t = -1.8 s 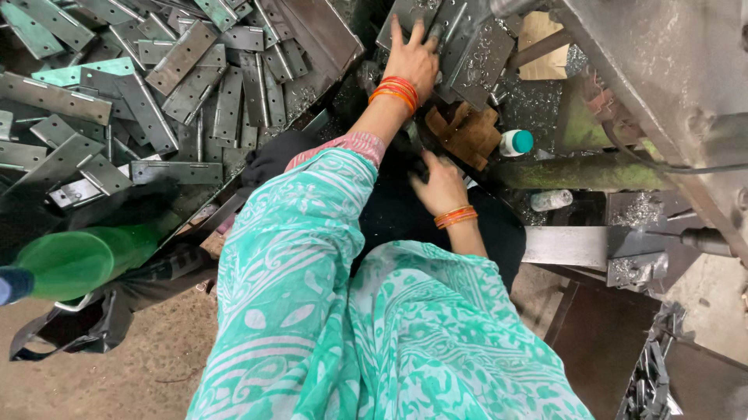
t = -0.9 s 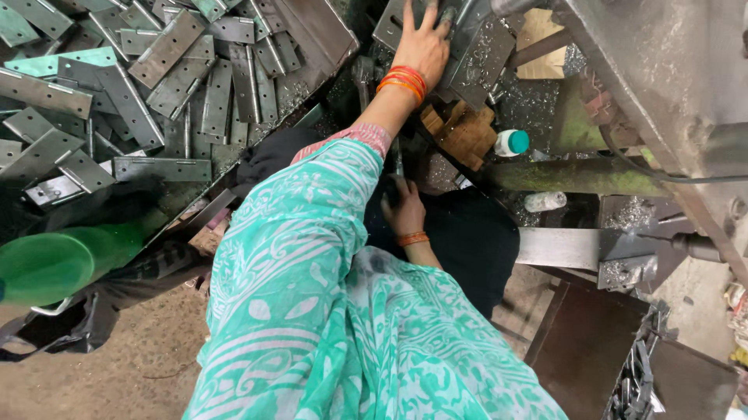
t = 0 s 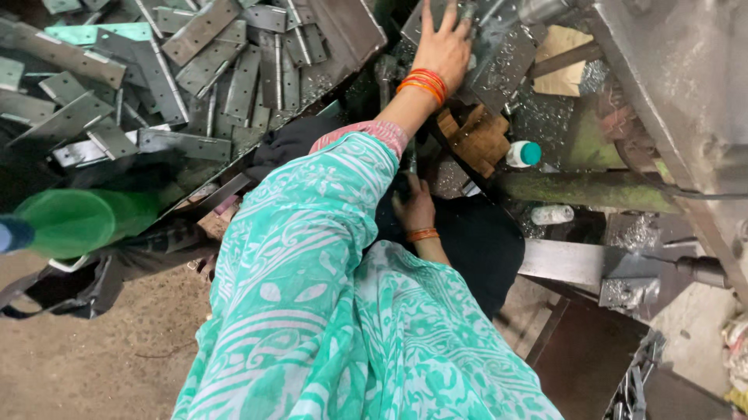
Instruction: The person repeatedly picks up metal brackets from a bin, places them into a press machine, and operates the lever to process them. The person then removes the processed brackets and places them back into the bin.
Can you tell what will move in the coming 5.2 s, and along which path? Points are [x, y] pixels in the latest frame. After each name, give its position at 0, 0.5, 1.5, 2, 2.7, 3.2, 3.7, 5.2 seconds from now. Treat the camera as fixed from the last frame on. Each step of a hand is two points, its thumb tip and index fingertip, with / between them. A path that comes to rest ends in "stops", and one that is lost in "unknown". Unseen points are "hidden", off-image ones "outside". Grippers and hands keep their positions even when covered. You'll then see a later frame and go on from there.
metal press lever with black grip: [410, 163] [405, 139] [427, 141] [424, 146] [426, 144] [427, 146] [412, 161] [411, 159]
steel hinge bracket: [278, 72] [261, 69] [451, 21] [458, 65] [475, 48] [472, 51] [471, 46] [476, 35]
left hand: [465, 52]/[466, 37] [275, 88]/[266, 68] [440, 43]/outside [437, 111]/[438, 74] [434, 109]/[455, 68] [435, 86]/[440, 73] [442, 84]/[443, 68] [451, 67]/[450, 57]
right hand: [396, 195]/[406, 173] [405, 172]/[415, 152] [419, 172]/[428, 153] [415, 175]/[426, 157] [418, 176]/[429, 155] [420, 176]/[431, 155] [395, 192]/[407, 170] [397, 189]/[408, 166]

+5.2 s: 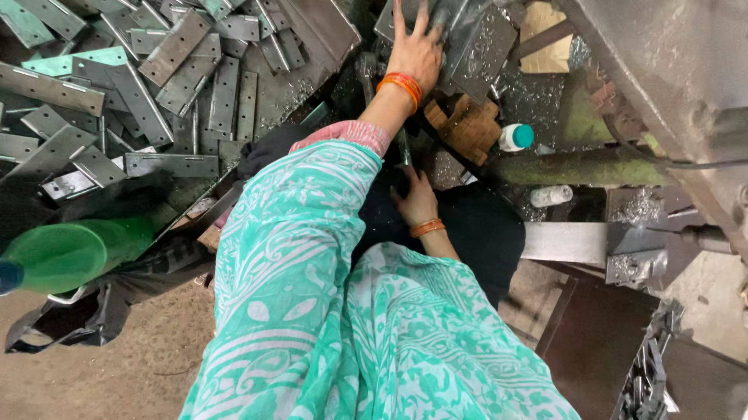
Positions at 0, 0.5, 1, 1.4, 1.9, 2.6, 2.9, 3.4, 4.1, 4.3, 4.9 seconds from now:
metal press lever with black grip: [404, 155] [404, 158] [406, 137] [415, 130] [415, 127] [419, 132] [423, 147] [423, 147] [404, 159] [401, 154] [397, 158]
steel hinge bracket: [456, 21] [465, 7] [454, 10] outside [458, 7] [451, 49] [452, 46] [440, 65] [445, 40] [444, 33] [444, 25]
left hand: [436, 57]/[433, 46] [444, 37]/[444, 26] [433, 51]/[426, 44] [437, 36]/[432, 29] [435, 48]/[428, 42] [432, 71]/[431, 63] [439, 51]/[435, 34] [406, 55]/[412, 26] [417, 71]/[424, 56] [419, 74]/[424, 58] [429, 57]/[422, 47]
right hand: [393, 187]/[403, 163] [393, 191]/[402, 165] [406, 176]/[416, 152] [409, 170]/[421, 141] [408, 166]/[420, 141] [415, 156]/[426, 135] [463, 119]/[475, 100] [454, 110]/[460, 90] [393, 196]/[406, 168] [390, 196]/[401, 171] [383, 194]/[391, 170]

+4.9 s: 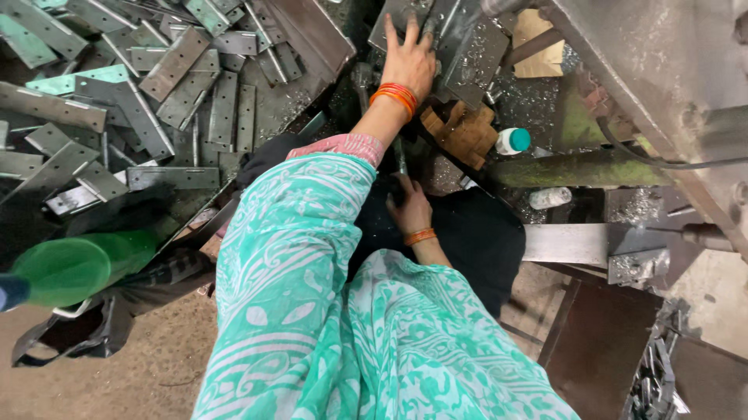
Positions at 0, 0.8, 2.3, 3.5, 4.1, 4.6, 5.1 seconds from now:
metal press lever with black grip: [401, 161] [405, 157] [409, 141] [401, 128] [402, 131] [408, 134] [418, 135]
steel hinge bracket: [445, 28] [461, 12] [461, 0] outside stops
steel hinge bracket: [222, 108] [222, 108] [222, 108] [217, 92] [222, 103] [223, 99] [431, 47]
left hand: [431, 61]/[424, 50] [438, 55]/[434, 47] [439, 41]/[437, 24] [226, 120]/[219, 112] [235, 126]/[202, 113] [231, 113]/[190, 90] [421, 46]/outside
right hand: [387, 197]/[395, 173] [389, 194]/[395, 172] [408, 178]/[420, 151] [405, 162]/[411, 144] [404, 166]/[410, 149] [406, 169]/[411, 149] [411, 168]/[420, 145]

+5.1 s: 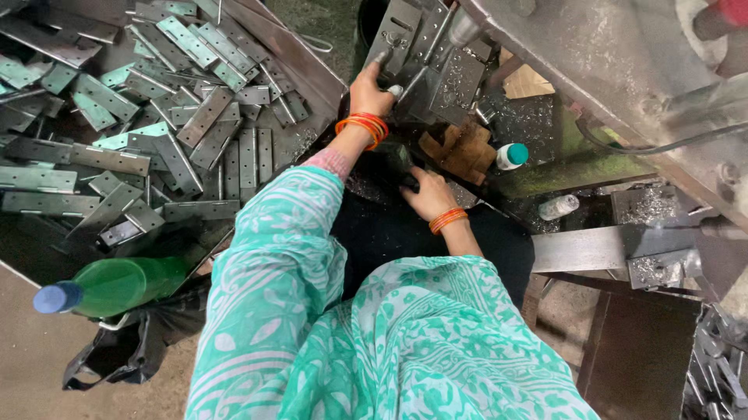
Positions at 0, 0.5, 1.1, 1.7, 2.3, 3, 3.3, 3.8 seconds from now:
metal press lever with black grip: [404, 159] [400, 156] [395, 177] [393, 186] [389, 190] [390, 188] [394, 178] [401, 166]
steel hinge bracket: [403, 84] [416, 82] [416, 73] [417, 67] [425, 59] [426, 48] [424, 49] [411, 90]
left hand: [398, 86]/[385, 51] [407, 117]/[403, 93] [401, 108]/[399, 99] [408, 100]/[404, 94] [413, 90]/[411, 84] [416, 74]/[414, 65] [413, 74]/[410, 62] [401, 129]/[396, 120]
right hand: [401, 189]/[408, 168] [400, 190]/[408, 166] [390, 213]/[394, 191] [383, 221]/[391, 201] [380, 224]/[384, 203] [381, 218]/[387, 196] [388, 212]/[398, 186] [398, 195]/[403, 177]

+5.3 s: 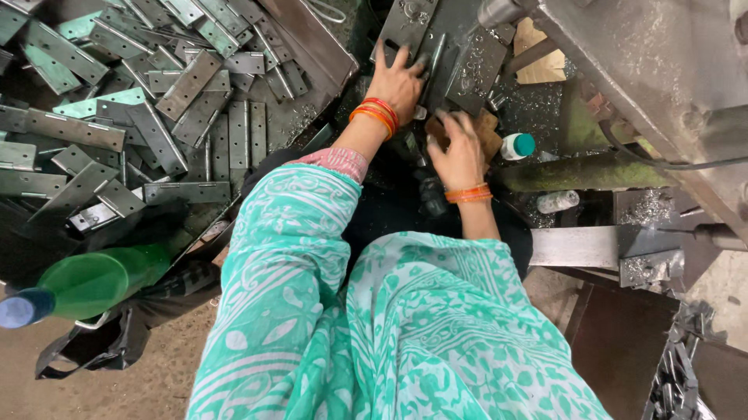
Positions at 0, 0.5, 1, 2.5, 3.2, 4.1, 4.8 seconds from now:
metal press lever with black grip: [421, 161] [406, 170] [402, 176] [401, 170] [390, 148] [393, 145] [407, 153]
steel hinge bracket: [432, 68] [442, 54] [444, 44] [454, 18] [450, 9] stops
steel hinge bracket: [187, 85] [187, 85] [187, 85] [187, 85] [187, 85] [171, 76] [423, 69]
left hand: [421, 110]/[415, 82] [422, 97]/[420, 72] [425, 79]/[424, 69] [439, 56]/[436, 42] [221, 136]/[214, 118] [169, 90]/[149, 69] [406, 67]/[410, 35]
right hand: [432, 142]/[440, 116] [392, 210]/[400, 183] [390, 214]/[400, 186] [388, 207]/[394, 184] [396, 181]/[401, 161] [397, 183]/[403, 162] [404, 186]/[415, 160]

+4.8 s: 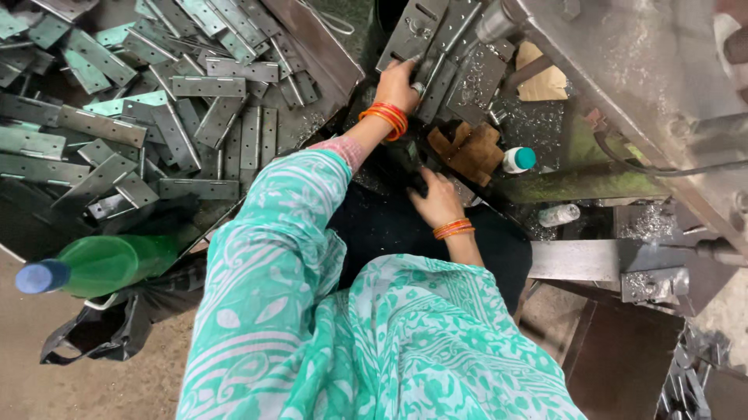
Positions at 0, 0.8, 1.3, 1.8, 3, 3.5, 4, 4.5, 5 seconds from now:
metal press lever with black grip: [414, 159] [411, 165] [411, 165] [407, 166] [397, 183] [408, 163] [406, 175] [410, 157] [411, 157]
steel hinge bracket: [430, 82] [439, 71] [440, 67] [440, 55] [448, 47] [450, 42] [463, 32] [438, 65] [436, 71]
left hand: [415, 79]/[419, 50] [414, 108]/[412, 100] [419, 101]/[414, 93] [426, 84]/[421, 77] [432, 81]/[430, 74] [430, 76]/[428, 67] [443, 59]/[442, 48] [420, 109]/[411, 107] [420, 109]/[416, 98]
right hand: [410, 190]/[421, 166] [406, 199]/[417, 176] [407, 196]/[417, 173] [401, 199]/[412, 177] [385, 212]/[395, 189] [407, 197]/[418, 177] [394, 208]/[402, 187] [406, 189]/[416, 172] [408, 190]/[419, 169]

